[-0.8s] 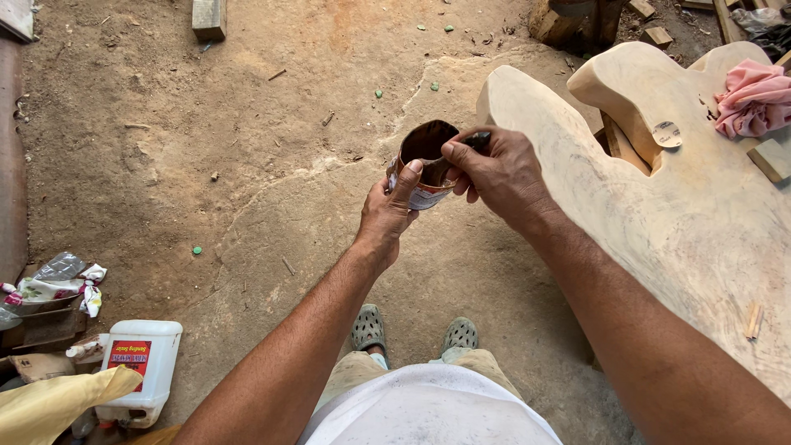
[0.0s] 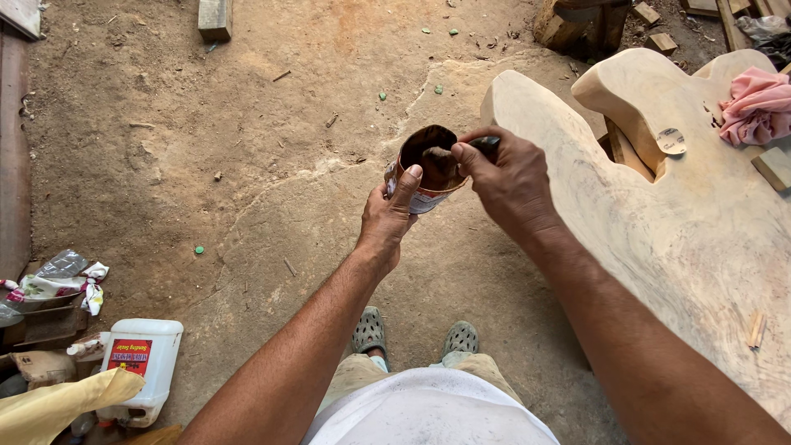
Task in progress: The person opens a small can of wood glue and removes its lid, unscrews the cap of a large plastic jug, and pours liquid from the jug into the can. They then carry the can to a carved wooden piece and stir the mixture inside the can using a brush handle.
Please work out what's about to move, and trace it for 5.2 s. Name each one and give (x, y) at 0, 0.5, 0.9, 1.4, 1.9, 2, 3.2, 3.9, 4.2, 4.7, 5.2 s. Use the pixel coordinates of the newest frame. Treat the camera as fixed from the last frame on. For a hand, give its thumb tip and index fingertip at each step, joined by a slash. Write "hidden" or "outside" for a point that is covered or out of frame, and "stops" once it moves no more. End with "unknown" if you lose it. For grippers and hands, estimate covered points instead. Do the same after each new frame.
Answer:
small open metal can: (429, 168) (431, 173) (430, 172) (423, 180) (427, 177) (428, 178) (422, 180) (424, 178) (427, 187) (432, 182) (432, 182)
black-handled brush: (460, 152) (454, 156) (452, 157) (452, 172) (444, 162) (448, 160) (454, 174) (453, 168) (456, 169) (462, 161) (457, 150)
left hand: (414, 173)/(392, 181) (421, 176)/(409, 181) (420, 176)/(403, 182) (415, 184)/(399, 187) (421, 181)/(396, 186) (422, 183)/(395, 188) (413, 184)/(395, 187) (415, 182)/(391, 185) (416, 189)/(394, 194) (419, 185)/(398, 190) (420, 186)/(399, 190)
right hand: (459, 150)/(460, 150) (449, 159)/(451, 154) (449, 164)/(455, 154) (448, 167)/(445, 168) (442, 160)/(445, 154) (447, 156)/(449, 156) (467, 157)/(462, 172) (455, 156)/(455, 166) (460, 156)/(458, 167) (460, 153)/(459, 159) (458, 149)/(456, 152)

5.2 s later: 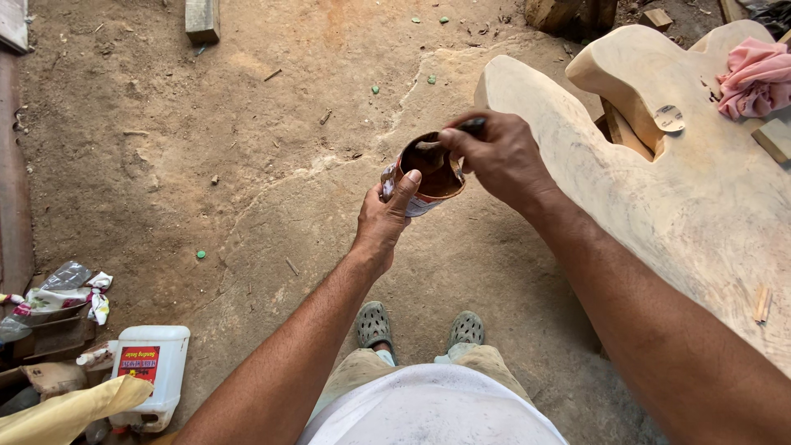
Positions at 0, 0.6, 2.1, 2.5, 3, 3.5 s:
small open metal can: (426, 173) (424, 180) (424, 171) (428, 169) (444, 173) (487, 201)
black-handled brush: (449, 138) (456, 171) (446, 146) (453, 144) (474, 159) (522, 195)
left hand: (413, 177)/(394, 183) (413, 183)/(394, 188) (414, 172)/(396, 178) (413, 169)/(399, 178) (431, 170)/(416, 177) (478, 198)/(460, 202)
right hand: (449, 137)/(447, 141) (460, 154)/(459, 168) (442, 139)/(445, 146) (451, 132)/(450, 143) (472, 147)/(472, 158) (525, 184)/(520, 189)

